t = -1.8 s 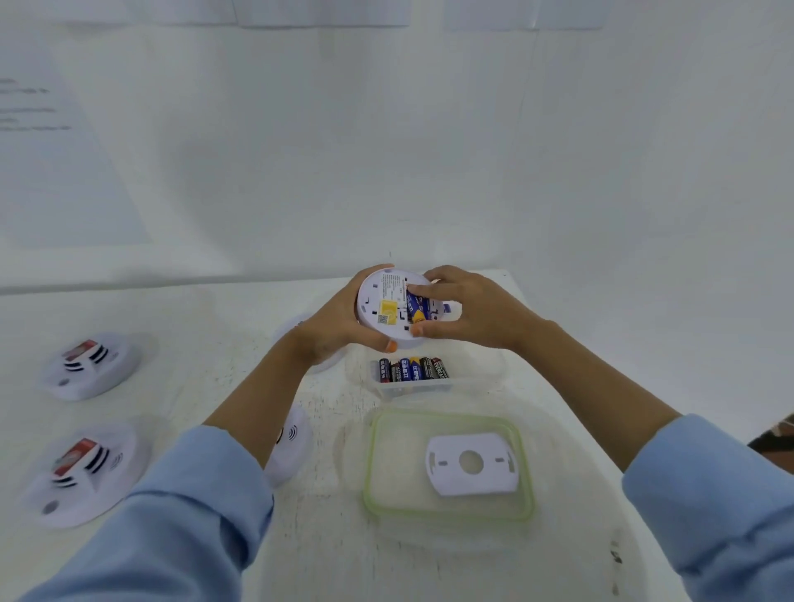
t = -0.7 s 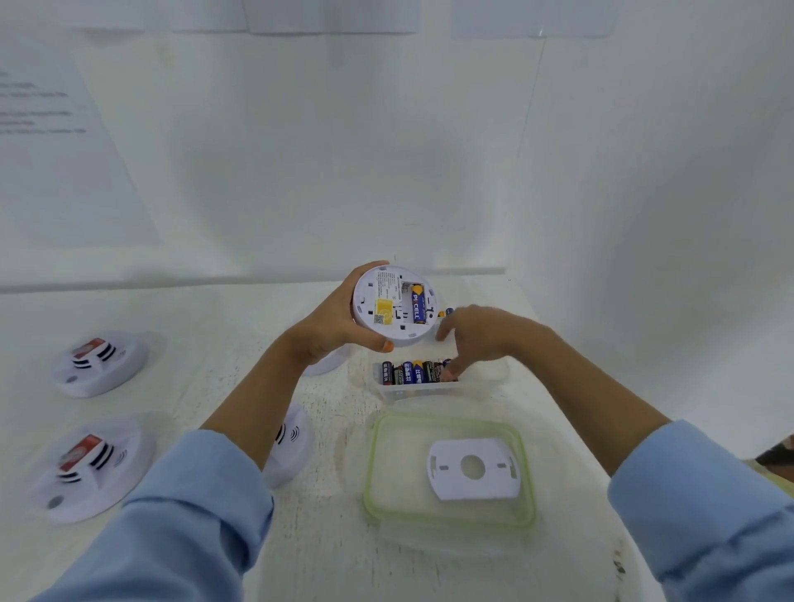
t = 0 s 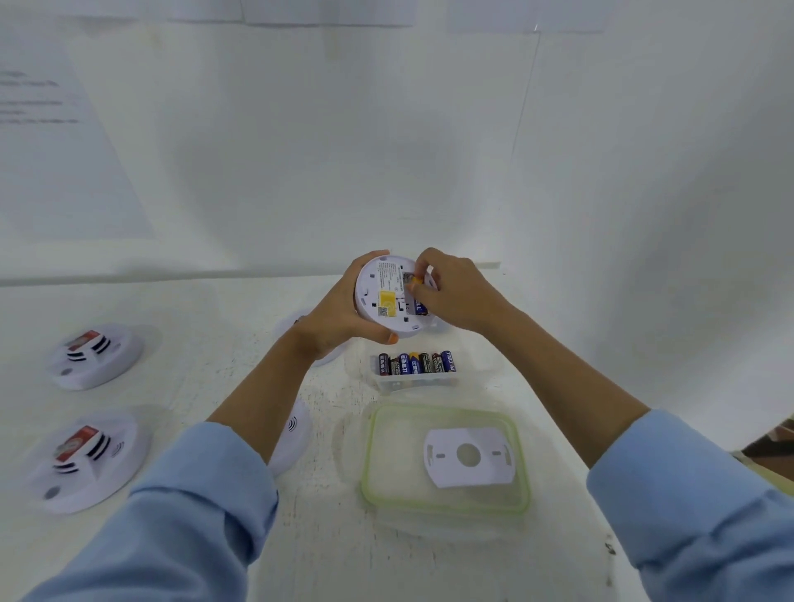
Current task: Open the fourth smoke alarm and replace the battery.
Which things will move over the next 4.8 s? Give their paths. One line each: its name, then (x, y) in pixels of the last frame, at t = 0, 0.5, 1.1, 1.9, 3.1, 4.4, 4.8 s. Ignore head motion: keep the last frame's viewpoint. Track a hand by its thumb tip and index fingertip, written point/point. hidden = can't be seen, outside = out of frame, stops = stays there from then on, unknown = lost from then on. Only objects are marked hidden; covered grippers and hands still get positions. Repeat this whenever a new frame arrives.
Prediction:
white round smoke alarm: (395, 295) (403, 301) (401, 300) (380, 286) (377, 282) (381, 281) (374, 276)
blue and yellow AA battery: (419, 299) (427, 304) (422, 299) (456, 361) stops
black AA battery: hidden hidden hidden hidden (427, 244) (407, 280) (397, 274)
left hand: (394, 347)/(395, 264) (402, 355)/(404, 269) (401, 353)/(403, 268) (378, 334)/(377, 256) (374, 328)/(377, 256) (384, 332)/(382, 252) (374, 325)/(372, 250)
right hand: (412, 279)/(418, 279) (414, 285)/(434, 278) (407, 290)/(412, 278) (455, 324)/(453, 322) (425, 263)/(424, 232) (401, 264)/(399, 276) (439, 307)/(424, 291)

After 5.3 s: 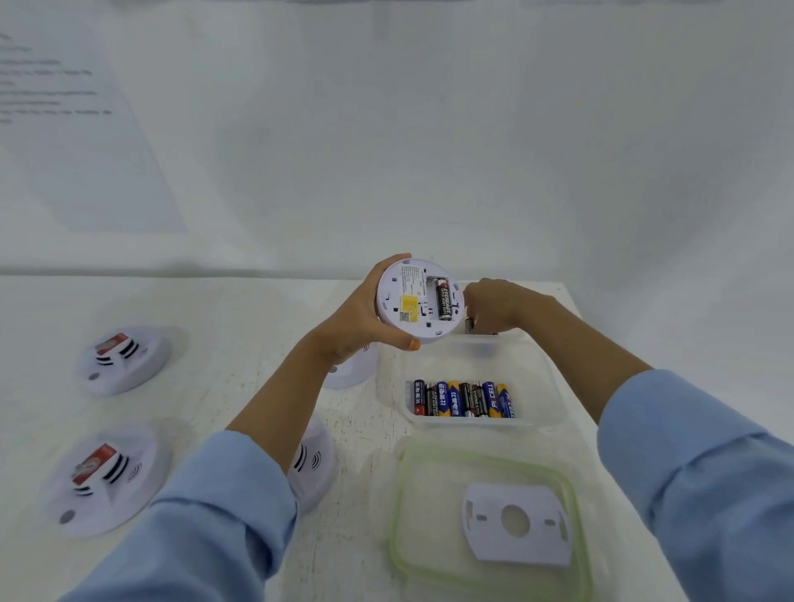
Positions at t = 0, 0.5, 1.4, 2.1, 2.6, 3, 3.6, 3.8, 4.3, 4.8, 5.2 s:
white round smoke alarm: (419, 299) (425, 307) (439, 353) (408, 490) (410, 497) (444, 428) (436, 350) (435, 344) (440, 343) (439, 339) (435, 331)
white mounting plate: (516, 524) (516, 524) (516, 524) (514, 523) (524, 471) (459, 421) (441, 344) (440, 341) (445, 338) (442, 334) (440, 324)
black AA battery: (443, 299) (459, 313) (473, 351) (446, 497) (449, 499) hidden hidden hidden hidden hidden hidden
black AA battery: hidden (451, 299) (461, 355) (428, 493) (431, 496) hidden hidden hidden hidden hidden hidden
left hand: (416, 351)/(417, 269) (420, 366)/(427, 276) (441, 432)/(444, 316) (392, 601)/(419, 427) outside/(415, 432) (437, 529)/(450, 370) (424, 423)/(448, 309) (424, 418)/(444, 308) (434, 413)/(448, 304) (435, 406)/(442, 303) (441, 395)/(441, 296)
right hand: (473, 329)/(469, 329) (457, 306)/(453, 281) (462, 380)/(458, 347) (521, 555)/(496, 473) (538, 525)/(526, 444) (462, 469)/(442, 376) (441, 378)/(427, 303) (444, 375)/(432, 305) (447, 371)/(438, 302) (443, 360)/(434, 307) (437, 346)/(434, 297)

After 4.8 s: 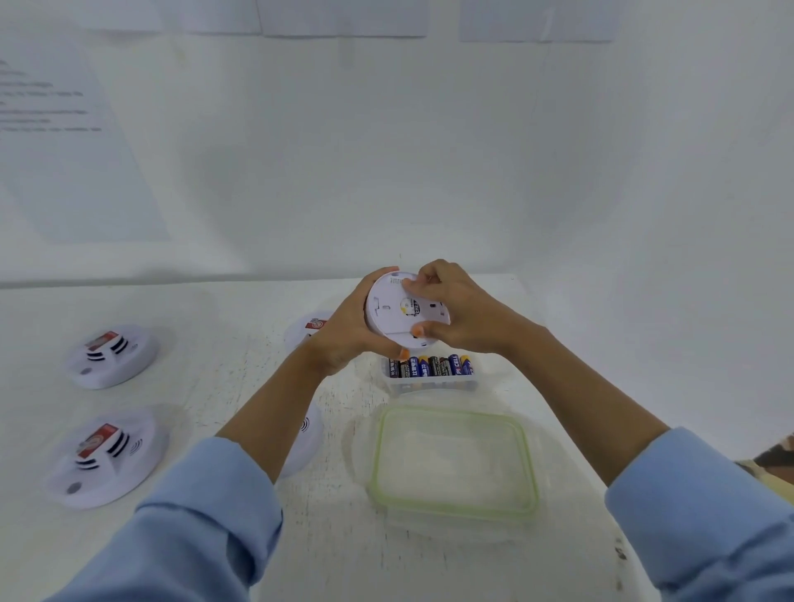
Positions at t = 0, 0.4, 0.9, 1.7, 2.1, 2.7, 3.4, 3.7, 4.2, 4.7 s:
white round smoke alarm: (407, 312) (404, 304) (376, 288) (212, 312) (210, 318) (219, 318) (210, 325) (204, 331) (210, 345) (212, 346)
left hand: (407, 365)/(409, 283) (411, 354)/(407, 276) (397, 337)/(385, 249) (204, 350)/(204, 282) (205, 354)/(208, 289) (216, 351)/(215, 291) (207, 356)/(207, 295) (193, 355)/(201, 304) (192, 355)/(208, 319) (194, 355)/(211, 317)
right hand: (411, 328)/(401, 286) (406, 317)/(402, 278) (354, 304)/(368, 246) (222, 313)/(231, 273) (199, 344)/(213, 296) (206, 342)/(222, 296) (200, 348)/(213, 301) (221, 350)/(211, 310) (225, 360)/(217, 322) (227, 360)/(222, 322)

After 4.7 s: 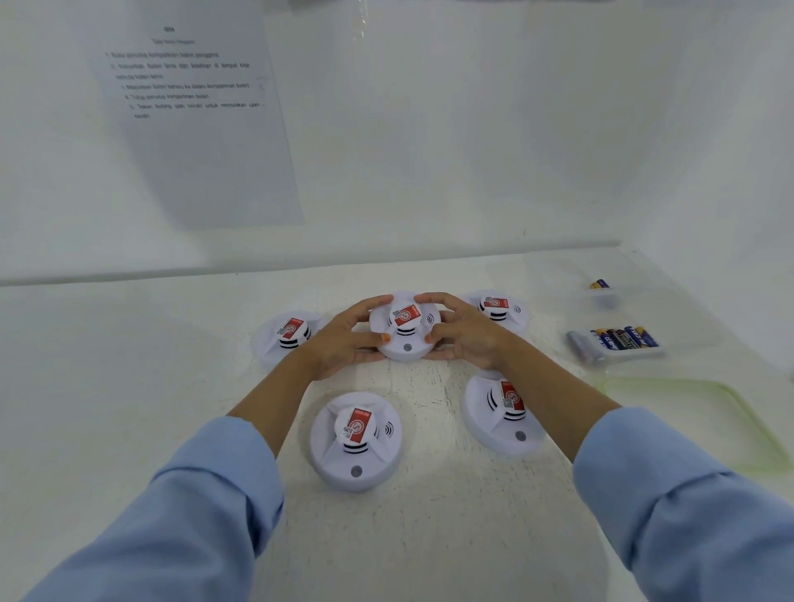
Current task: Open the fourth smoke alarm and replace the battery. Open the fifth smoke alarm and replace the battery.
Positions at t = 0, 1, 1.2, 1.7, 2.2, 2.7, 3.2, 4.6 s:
left hand: (392, 337)/(397, 299) (392, 337)/(397, 299) (392, 337)/(397, 299) (392, 337)/(397, 300) (391, 338)/(396, 300) (390, 338)/(395, 301) (390, 336)/(393, 300) (281, 374)/(283, 312)
right hand: (423, 341)/(411, 304) (423, 341)/(410, 304) (423, 341)/(410, 304) (422, 340)/(410, 303) (423, 341)/(409, 304) (423, 340)/(409, 304) (419, 340)/(406, 304) (292, 364)/(299, 308)

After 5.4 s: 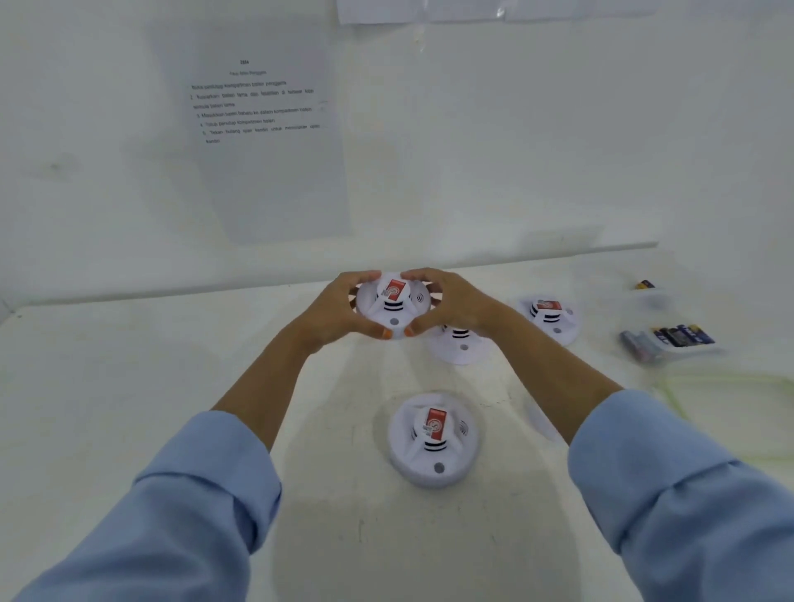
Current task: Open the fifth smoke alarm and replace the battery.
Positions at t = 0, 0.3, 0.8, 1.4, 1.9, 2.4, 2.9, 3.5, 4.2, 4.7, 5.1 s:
white round smoke alarm: (393, 303) (490, 288) (589, 295) (694, 267) (684, 259) (688, 262) (687, 269) (683, 274) (687, 270) (682, 277) (707, 307)
white mounting plate: hidden hidden hidden hidden (693, 252) (690, 260) (688, 264) (686, 271) (693, 266) (706, 262) (744, 303)
blue and yellow AA battery: hidden hidden hidden hidden hidden hidden hidden hidden hidden (703, 273) (710, 304)
blue and yellow AA battery: hidden hidden hidden hidden hidden hidden hidden hidden hidden (694, 274) (699, 305)
left hand: (391, 339)/(380, 280) (496, 327)/(470, 260) (595, 329)/(561, 266) (707, 312)/(657, 228) (725, 304)/(655, 243) (709, 307)/(670, 232) (694, 311)/(663, 243) (700, 318)/(667, 248) (706, 314)/(667, 241) (701, 322)/(664, 247) (734, 361)/(685, 274)
right hand: (405, 333)/(400, 278) (506, 322)/(492, 263) (612, 328)/(588, 270) (714, 296)/(689, 228) (711, 285)/(672, 237) (695, 298)/(670, 235) (701, 291)/(687, 245) (697, 293)/(673, 249) (720, 290)/(677, 245) (729, 291)/(691, 248) (767, 332)/(730, 287)

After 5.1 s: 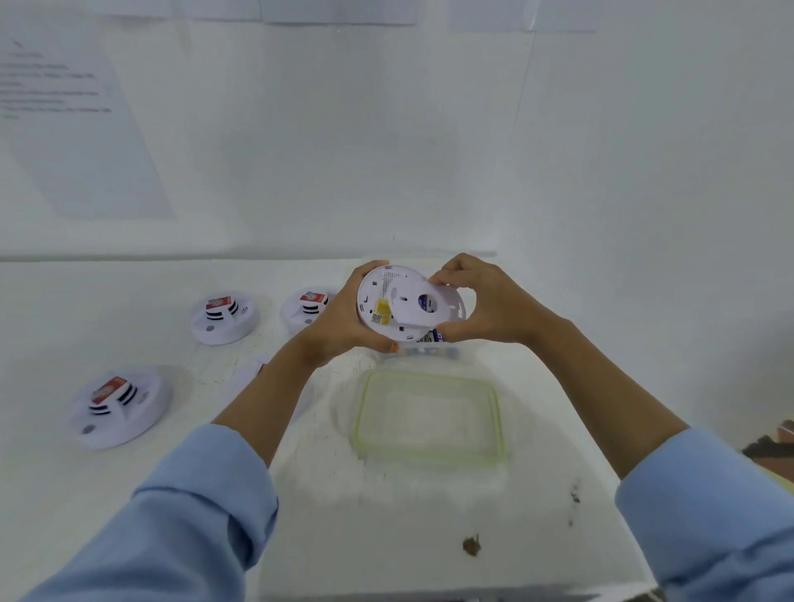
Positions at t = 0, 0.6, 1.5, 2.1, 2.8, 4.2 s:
white round smoke alarm: (395, 304) (358, 353) (376, 332) (397, 295) (390, 272) (392, 273)
white mounting plate: (427, 303) (429, 392) (434, 410) stops
blue and yellow AA battery: (410, 303) (383, 359) (401, 336) (421, 294) (411, 269) (406, 273)
blue and yellow AA battery: (400, 303) (373, 353) (391, 332) (411, 294) (403, 270) (414, 271)
left hand: (398, 357)/(393, 272) (359, 414)/(356, 319) (382, 394)/(372, 299) (402, 341)/(392, 266) (393, 318)/(389, 248) (394, 316)/(390, 248)
right hand: (435, 332)/(425, 287) (443, 433)/(430, 376) (402, 342)/(398, 299) (409, 312)/(407, 277) (402, 283)/(400, 259) (402, 293)/(400, 261)

